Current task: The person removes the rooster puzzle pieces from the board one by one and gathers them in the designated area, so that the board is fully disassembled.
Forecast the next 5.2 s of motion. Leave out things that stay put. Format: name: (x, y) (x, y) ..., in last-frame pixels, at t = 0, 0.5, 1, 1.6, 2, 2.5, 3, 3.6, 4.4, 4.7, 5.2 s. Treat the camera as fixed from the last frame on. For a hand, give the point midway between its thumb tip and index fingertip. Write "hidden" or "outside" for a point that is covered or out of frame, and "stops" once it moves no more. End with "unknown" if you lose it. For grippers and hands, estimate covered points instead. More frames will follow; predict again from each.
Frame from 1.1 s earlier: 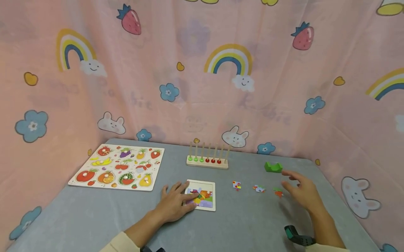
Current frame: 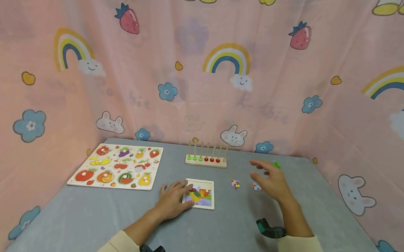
right hand: (255, 167) (241, 168) (226, 166) (207, 168) (202, 173) (198, 183) (198, 190) (201, 189) (197, 190) (197, 189) (201, 184)

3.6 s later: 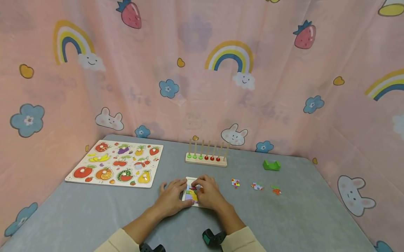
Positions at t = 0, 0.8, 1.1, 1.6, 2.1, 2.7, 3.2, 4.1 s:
blue, purple and green puzzle piece: (191, 190) (191, 191) (191, 190) (197, 186) (207, 179) (226, 178) (238, 184) (238, 198)
right hand: (202, 188) (197, 189) (197, 188) (201, 183) (212, 179) (232, 177) (246, 183) (245, 195)

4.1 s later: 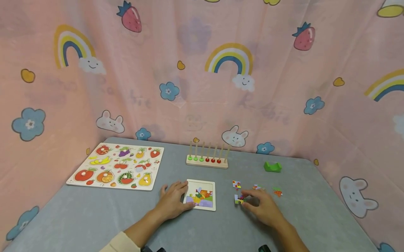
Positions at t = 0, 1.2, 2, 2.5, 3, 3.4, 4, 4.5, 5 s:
right hand: (246, 197) (249, 183) (234, 169) (219, 167) (210, 172) (205, 180) (204, 189) (203, 192) (208, 189)

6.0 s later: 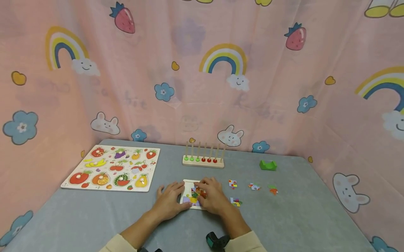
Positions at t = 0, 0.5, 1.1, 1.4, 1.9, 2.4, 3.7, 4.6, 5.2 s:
blue, green and yellow puzzle piece: (196, 193) (199, 188) (213, 186) (225, 187) (245, 189) (255, 195) (257, 206) stops
right hand: (202, 189) (205, 185) (220, 184) (232, 185) (250, 187) (262, 193) (264, 185) (219, 173) (209, 189)

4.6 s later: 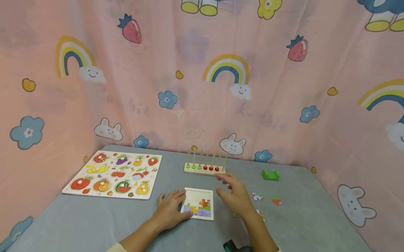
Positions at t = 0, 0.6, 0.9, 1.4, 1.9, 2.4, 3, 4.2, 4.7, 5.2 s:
mostly orange puzzle piece: (205, 203) (205, 203) (205, 203) (204, 203) (205, 202) (204, 201) (213, 192) (264, 193) (277, 204) (279, 214)
right hand: (221, 181) (210, 197) (209, 200) (208, 200) (209, 201) (211, 198) (221, 191) (270, 192) (283, 201) (285, 212)

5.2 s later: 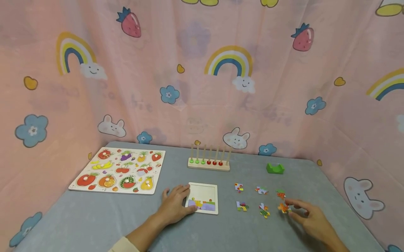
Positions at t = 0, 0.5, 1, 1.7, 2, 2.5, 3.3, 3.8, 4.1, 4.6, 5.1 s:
right hand: (290, 206) (290, 210) (289, 198) (281, 186) (270, 182) (244, 178) (215, 178) (204, 183) (202, 188) (201, 195) (200, 199)

